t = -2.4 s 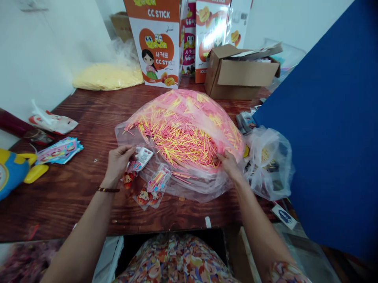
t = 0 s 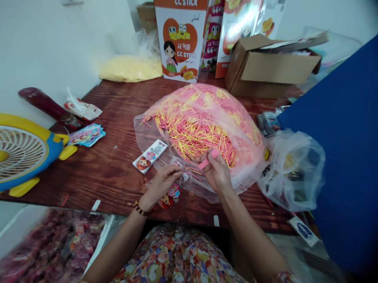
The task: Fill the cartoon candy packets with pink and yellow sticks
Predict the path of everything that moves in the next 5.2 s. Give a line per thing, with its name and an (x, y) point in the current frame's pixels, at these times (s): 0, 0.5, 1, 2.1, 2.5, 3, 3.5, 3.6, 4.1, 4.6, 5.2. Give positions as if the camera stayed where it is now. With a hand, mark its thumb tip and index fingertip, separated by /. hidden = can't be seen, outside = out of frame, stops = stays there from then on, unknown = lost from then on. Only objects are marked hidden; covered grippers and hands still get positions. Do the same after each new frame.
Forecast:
clear cartoon candy packet: (173, 188) (175, 188) (174, 184) (177, 177) (166, 177) stops
bunch of mostly pink candy sticks: (207, 160) (197, 160) (195, 161) (182, 168) (169, 168) (171, 169) stops
bunch of pink and yellow candy sticks: hidden hidden hidden hidden hidden hidden hidden hidden hidden (231, 150) (238, 145)
left hand: (183, 172)/(185, 174) (186, 170)/(188, 171) (185, 167)/(186, 170) (185, 160)/(188, 160) (176, 158)/(181, 156) (167, 160)/(171, 159) (155, 150)/(151, 146) (155, 150)/(151, 147) (155, 149)/(151, 147) (150, 145)/(150, 146) (147, 142)/(148, 141)
right hand: (208, 154)/(208, 152) (196, 155)/(195, 155) (194, 158)/(191, 156) (189, 158)/(183, 146) (187, 161)/(186, 163) (178, 164)/(178, 168) (235, 150)/(231, 152) (233, 151)/(232, 154) (226, 149)/(228, 151) (227, 148)/(226, 148) (234, 142)/(234, 145)

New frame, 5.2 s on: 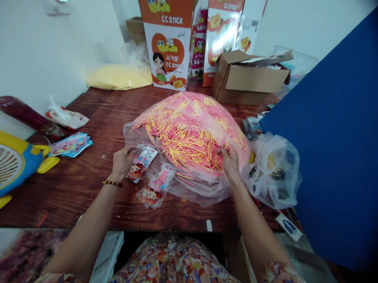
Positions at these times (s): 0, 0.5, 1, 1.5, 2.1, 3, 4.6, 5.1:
clear cartoon candy packet: (139, 164) (139, 165) (148, 175) (151, 180) (157, 185) (162, 192) (183, 174) (182, 169)
bunch of pink and yellow candy sticks: (224, 149) (195, 172) (193, 177) (193, 176) (195, 171) (190, 158) (194, 155) (184, 163)
left hand: (136, 150)/(138, 149) (140, 151)/(139, 150) (154, 160)/(150, 160) (158, 163)/(155, 165) (162, 170)/(160, 176) (177, 174)/(169, 183) (189, 161)/(189, 166) (185, 156)/(187, 156)
right hand: (221, 147)/(221, 149) (191, 175)/(190, 171) (190, 179)/(188, 177) (191, 178)/(188, 178) (193, 174)/(191, 174) (190, 155)/(190, 154) (196, 152)/(190, 148) (195, 154)/(192, 152)

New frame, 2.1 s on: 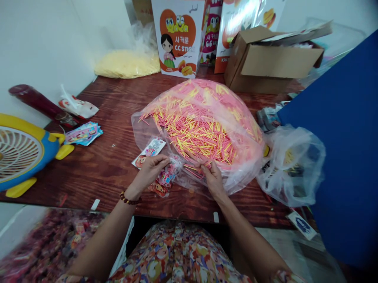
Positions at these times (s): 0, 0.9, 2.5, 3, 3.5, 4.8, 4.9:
clear cartoon candy packet: (166, 175) (171, 183) (194, 165) (193, 160) (192, 158) (169, 166) (161, 164)
bunch of pink and yellow candy sticks: (204, 164) (201, 150) (207, 145) (195, 153) (192, 154) (171, 157) (163, 155)
left hand: (170, 161)/(169, 167) (186, 166)/(178, 175) (198, 153)/(198, 158) (195, 147)/(197, 147) (184, 144)/(188, 142) (175, 163)/(174, 160) (167, 161)/(165, 158)
right hand: (202, 167)/(200, 167) (201, 147)/(200, 146) (207, 144)/(200, 139) (206, 146)/(203, 144) (201, 145)/(202, 148) (177, 157)/(178, 160) (176, 153)/(176, 155)

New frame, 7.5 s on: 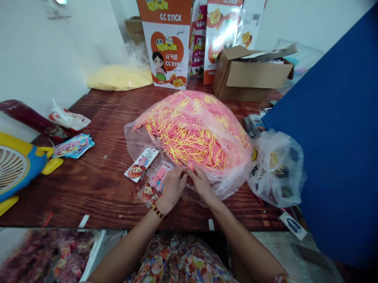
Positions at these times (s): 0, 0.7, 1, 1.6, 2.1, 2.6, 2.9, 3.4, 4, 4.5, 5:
clear cartoon candy packet: hidden hidden hidden (144, 161) (142, 163) (135, 162) (133, 162) (132, 162) (166, 185) (167, 192) (174, 188)
bunch of pink candy sticks: (191, 167) (215, 160) (218, 158) (220, 155) (222, 154) (190, 176) (189, 177) (190, 175) (189, 162) (184, 167) (200, 156)
left hand: (187, 174)/(191, 175) (182, 178)/(186, 175) (151, 159)/(151, 156) (145, 157)/(140, 153) (139, 154)/(139, 155) (136, 153)/(136, 153) (135, 150)/(134, 152) (136, 150)/(132, 151) (173, 173)/(170, 176) (177, 177)/(171, 183) (177, 177)/(175, 185)
right hand: (190, 169)/(190, 173) (214, 161)/(214, 162) (216, 158)/(216, 160) (215, 154)/(219, 158) (216, 153)/(218, 156) (187, 178)/(185, 179) (186, 179)/(184, 180) (187, 178)/(185, 177) (184, 164)/(186, 166) (181, 171)/(180, 172) (198, 149)/(197, 149)

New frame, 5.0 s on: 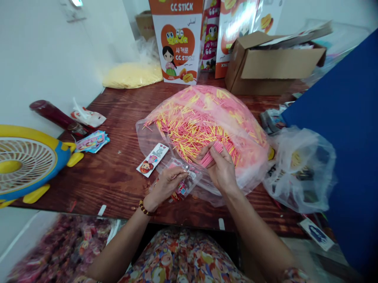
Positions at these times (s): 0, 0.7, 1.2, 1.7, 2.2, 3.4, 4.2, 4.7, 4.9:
clear cartoon candy packet: (184, 185) (184, 179) (186, 170) (171, 172) (171, 178) stops
bunch of pink candy sticks: (211, 154) (197, 162) (183, 164) (174, 165) (173, 171) stops
left hand: (188, 174)/(185, 182) (189, 169)/(190, 172) (184, 162)/(186, 159) (170, 160)/(174, 159) (170, 167)/(169, 160) (156, 154)/(151, 150) (150, 151)/(150, 151) (149, 150)/(150, 150) (148, 150)/(148, 148)
right hand: (210, 146)/(208, 146) (194, 157)/(190, 156) (208, 139)/(203, 140) (182, 163)/(182, 166) (187, 167)/(189, 170) (230, 148)/(234, 147) (234, 148)/(230, 151) (227, 153)/(228, 154) (221, 154)/(218, 154)

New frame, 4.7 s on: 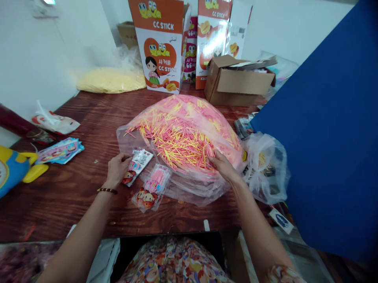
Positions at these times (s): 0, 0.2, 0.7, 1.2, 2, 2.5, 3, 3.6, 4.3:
clear cartoon candy packet: (133, 167) (133, 166) (132, 167) (131, 167) (131, 167) (131, 168) (127, 168) stops
bunch of pink and yellow candy sticks: (212, 155) (207, 157) (194, 170) (195, 168) (217, 165) (207, 173) (199, 176) (194, 173) (190, 178)
left hand: (132, 158)/(132, 157) (130, 157)/(131, 155) (130, 157)/(131, 156) (131, 157)/(131, 158) (129, 156)/(131, 156) (129, 157)/(131, 155) (130, 156)/(130, 155) (127, 154)/(126, 152) (126, 156)/(126, 155)
right hand: (208, 157)/(209, 158) (202, 158)/(201, 158) (189, 171)/(189, 171) (191, 169)/(188, 171) (213, 172)/(212, 173) (209, 181)/(206, 180) (201, 182)/(196, 182) (190, 175)/(188, 174) (186, 178)/(183, 179)

